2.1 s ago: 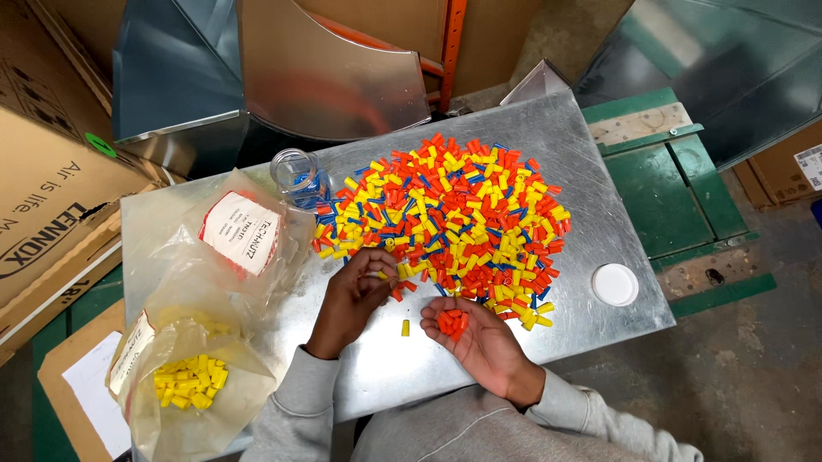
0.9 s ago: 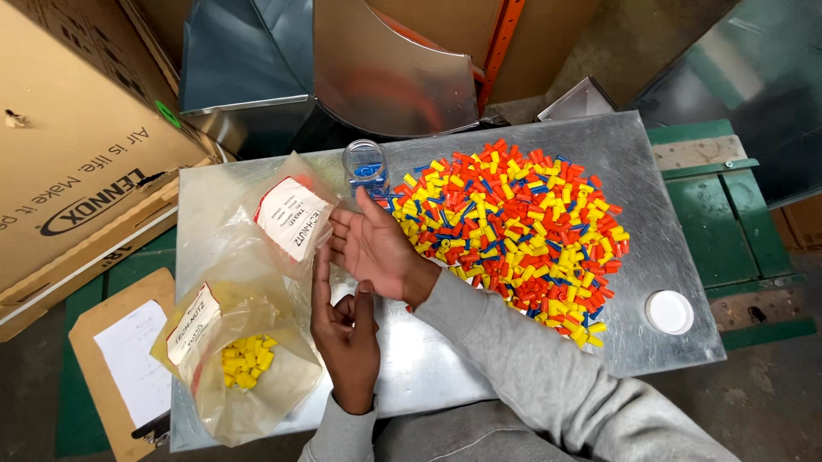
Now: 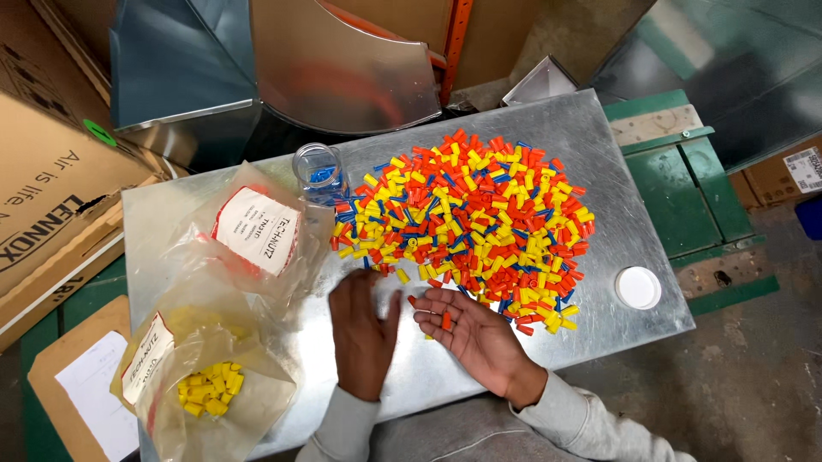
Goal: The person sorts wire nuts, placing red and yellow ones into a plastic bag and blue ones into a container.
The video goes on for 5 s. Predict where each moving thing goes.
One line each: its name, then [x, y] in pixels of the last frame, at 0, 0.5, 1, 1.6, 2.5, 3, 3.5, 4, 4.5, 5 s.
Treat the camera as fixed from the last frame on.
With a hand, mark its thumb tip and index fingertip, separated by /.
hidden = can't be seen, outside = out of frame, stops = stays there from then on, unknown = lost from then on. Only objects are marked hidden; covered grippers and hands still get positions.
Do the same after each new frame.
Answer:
few red wire nuts: [447, 321] [425, 328] [390, 311] hidden hidden hidden hidden hidden hidden hidden
handful of yellow wire nuts: hidden hidden hidden hidden [432, 318] [444, 341] [464, 330] [454, 400] [465, 343] [467, 344]
left hand: [402, 298]/[387, 279] [358, 294]/[364, 282] [354, 309]/[362, 304] [337, 329]/[352, 319] [379, 290]/[376, 266] [376, 284]/[378, 268] [426, 284]/[434, 258] [423, 279]/[437, 261] [459, 330]/[468, 290] [421, 270]/[425, 284]
right hand: [456, 293]/[425, 295] [427, 304]/[407, 303] [389, 291]/[366, 290] [339, 205]/[297, 218] [428, 328]/[428, 307] [446, 327]/[436, 341] [478, 311]/[453, 318] [436, 388]/[440, 402] [484, 316]/[446, 312] [469, 327]/[440, 325]

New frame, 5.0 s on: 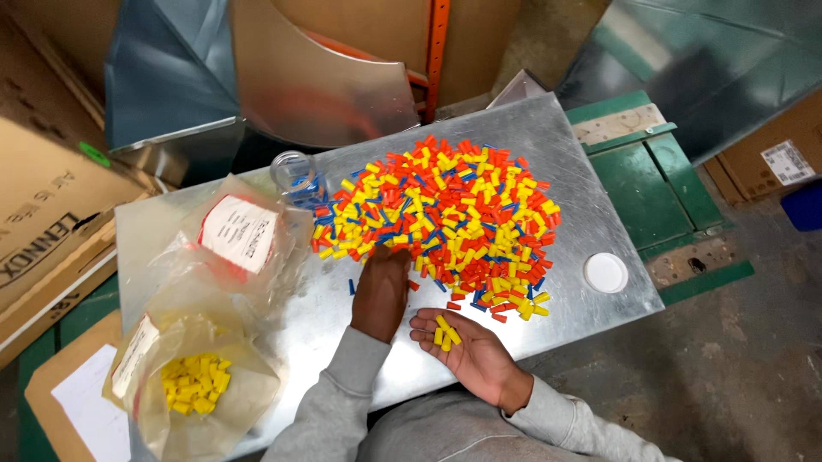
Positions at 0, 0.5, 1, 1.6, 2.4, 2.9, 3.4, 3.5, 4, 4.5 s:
handful of yellow wire nuts: [446, 334] [376, 378] hidden hidden hidden hidden hidden hidden hidden hidden
handful of red wire nuts: hidden hidden hidden hidden [365, 280] [369, 285] [411, 293] [417, 286] [440, 293] [445, 308]
left hand: [398, 266]/[403, 278] [414, 411]/[417, 388] [383, 449]/[387, 436] [372, 282]/[365, 265] [369, 282]/[363, 282] [369, 290]/[369, 283] [374, 286]/[375, 281] [382, 285]/[382, 280] [399, 264]/[394, 242] [403, 277]/[405, 255]
right hand: [444, 314]/[418, 315] [366, 359]/[356, 377] [294, 346]/[251, 391] [415, 329]/[408, 321] [397, 303]/[383, 295] [412, 319]/[401, 311] [411, 302]/[400, 300] [402, 299]/[398, 289] [441, 273]/[429, 277] [442, 286]/[437, 299]

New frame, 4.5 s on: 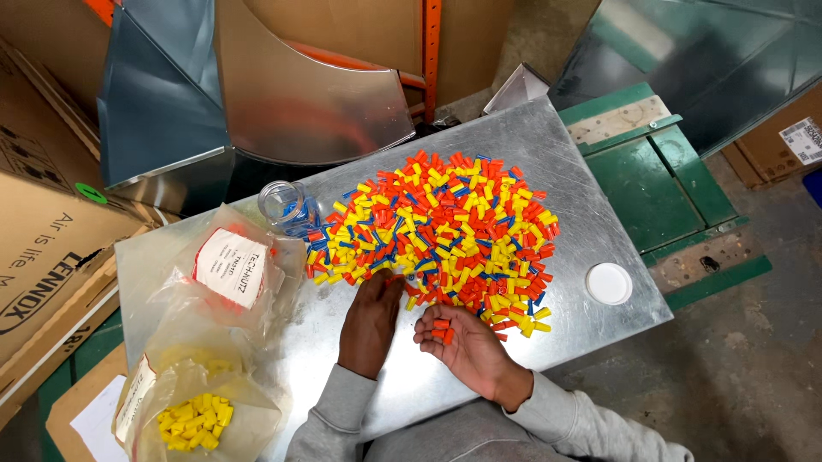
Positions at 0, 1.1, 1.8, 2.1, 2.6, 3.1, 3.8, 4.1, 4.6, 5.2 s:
handful of red wire nuts: [442, 331] [439, 322] [492, 304] [485, 311] [459, 314] [394, 300] [305, 290] hidden hidden hidden
few yellow wire nuts: hidden hidden hidden hidden [410, 322] [410, 322] [410, 322] [410, 322] [410, 322] [383, 339]
left hand: [400, 298]/[401, 276] [394, 288]/[397, 275] [445, 305]/[439, 281] [440, 299]/[444, 285] [398, 281]/[398, 262] [368, 277]/[386, 269] [282, 388]/[325, 372] [347, 371]/[368, 376] [403, 337]/[395, 310] [376, 349]/[387, 341]
right hand: [438, 309]/[433, 323] [445, 300]/[415, 304] [507, 285]/[488, 284] [501, 286]/[481, 293] [469, 289]/[452, 296] [408, 270]/[388, 269] [316, 259]/[292, 271] [304, 243]/[272, 265] [487, 310]/[470, 307] [410, 350]/[392, 344]

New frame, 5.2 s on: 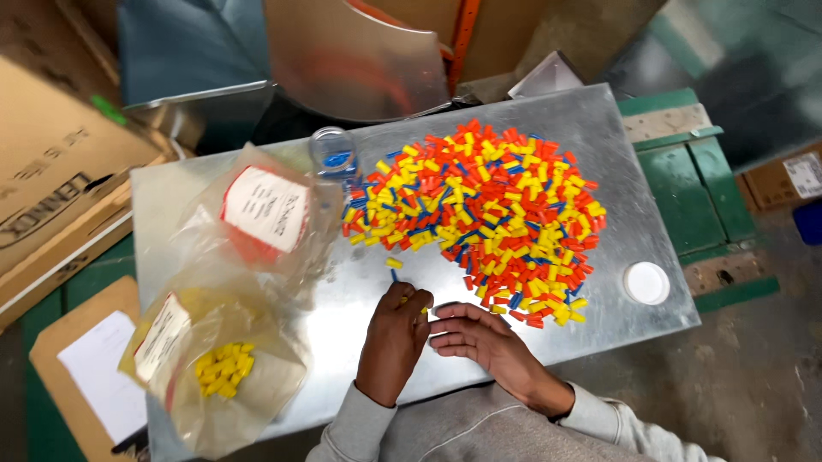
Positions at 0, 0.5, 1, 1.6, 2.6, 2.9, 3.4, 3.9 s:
few yellow wire nuts: [423, 311] [396, 347] hidden hidden hidden hidden hidden hidden
small bunch of yellow wire nuts: hidden hidden hidden hidden [420, 321] [390, 320] [271, 410] hidden
left hand: [414, 319]/[429, 313] [428, 408]/[444, 377] outside [373, 253]/[369, 227] [364, 285]/[369, 264] [379, 326]/[368, 306] outside [367, 382]/[381, 365]
right hand: [456, 325]/[433, 316] [389, 326]/[374, 343] [289, 341]/[259, 360] [415, 276]/[402, 275] [418, 305]/[401, 301] [406, 317]/[389, 314] [258, 391]/[243, 410] [353, 385]/[330, 366]

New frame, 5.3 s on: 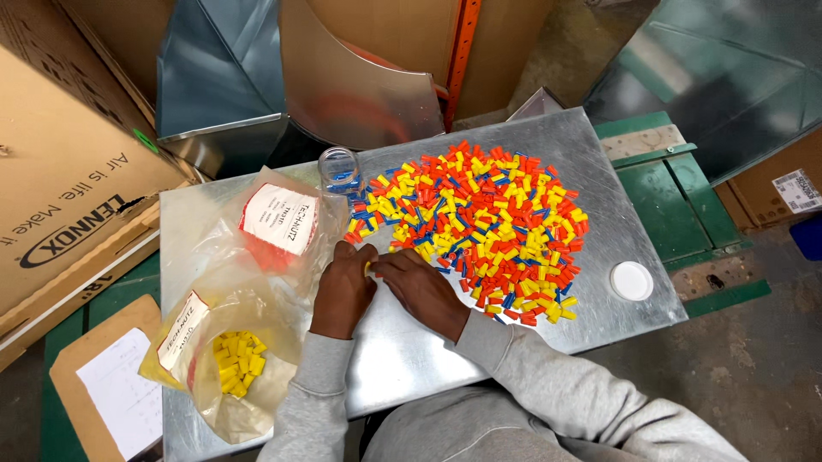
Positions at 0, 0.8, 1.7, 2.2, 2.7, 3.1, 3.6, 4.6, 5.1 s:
few yellow wire nuts: [369, 267] [376, 322] hidden hidden hidden hidden hidden hidden hidden
three yellow wire nuts: hidden hidden hidden hidden [457, 289] [487, 298] [482, 300] [453, 309] [446, 307]
red wire nut: hidden [389, 279] [389, 279] [422, 284] [455, 289] [481, 292] [477, 295] [447, 304] [440, 303]
left hand: [369, 279]/[376, 261] [370, 321]/[376, 310] [362, 404]/[370, 413] [413, 252]/[407, 232] [457, 270]/[453, 250] [438, 260]/[436, 239] [414, 275]/[420, 261] [396, 258]/[403, 245] [421, 284]/[430, 269]
right hand: [384, 277]/[372, 268] [391, 295]/[391, 315] [306, 333]/[272, 330] [419, 314]/[406, 311] [474, 272]/[447, 273] [504, 265]/[464, 267] [498, 267]/[461, 269] [468, 269]/[436, 278] [458, 267]/[430, 280]

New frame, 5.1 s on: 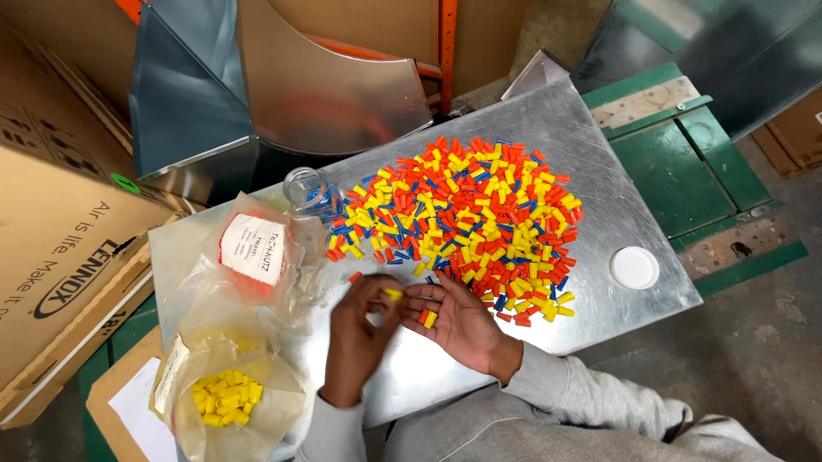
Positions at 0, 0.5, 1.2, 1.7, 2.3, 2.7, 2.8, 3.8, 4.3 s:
three yellow wire nuts: [430, 318] [421, 321] [427, 322] [375, 373] hidden hidden hidden hidden hidden
pair of yellow wire nuts: hidden hidden hidden hidden hidden hidden hidden [424, 267] [441, 282]
left hand: [397, 301]/[403, 285] [404, 330]/[414, 303] [286, 296]/[294, 277] [312, 433]/[330, 416] outside [353, 354]/[361, 341] [376, 314]/[379, 305] [381, 298]/[374, 280] [395, 302]/[395, 287]
right hand: [439, 275]/[412, 291] [418, 285]/[382, 294] [422, 290]/[396, 297] [360, 343]/[342, 362] [250, 403]/[229, 386] [419, 296]/[395, 287] [426, 292]/[408, 280] [423, 276]/[407, 268] [444, 281]/[431, 269]

